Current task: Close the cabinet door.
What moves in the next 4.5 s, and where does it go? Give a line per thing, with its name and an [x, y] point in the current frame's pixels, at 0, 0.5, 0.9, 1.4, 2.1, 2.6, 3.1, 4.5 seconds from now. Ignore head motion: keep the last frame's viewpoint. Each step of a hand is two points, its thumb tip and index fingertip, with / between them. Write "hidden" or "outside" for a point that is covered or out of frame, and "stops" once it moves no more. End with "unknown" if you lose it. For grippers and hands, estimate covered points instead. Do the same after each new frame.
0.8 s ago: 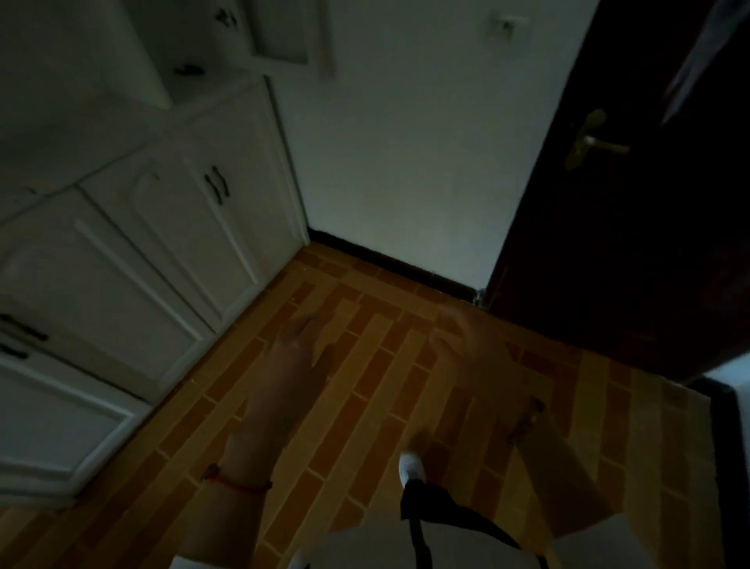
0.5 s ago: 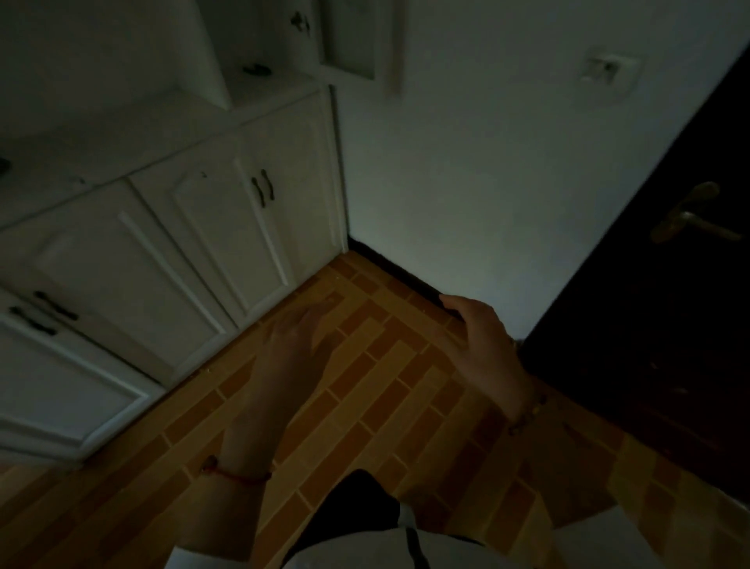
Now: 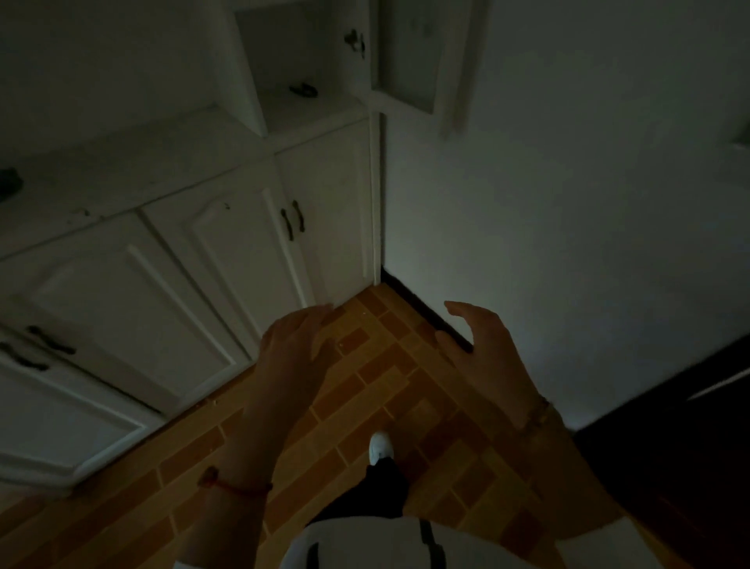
white cabinet door with glass pane: [412, 53] [412, 53] [412, 53] [412, 53] outside outside outside outside
left hand: [329, 342]/[327, 305] [339, 177]/[336, 156] [362, 113]/[359, 93] outside outside outside outside [241, 5]/outside
right hand: [437, 331]/[445, 303] [411, 174]/[417, 154] [414, 110]/[419, 91] outside outside outside outside outside

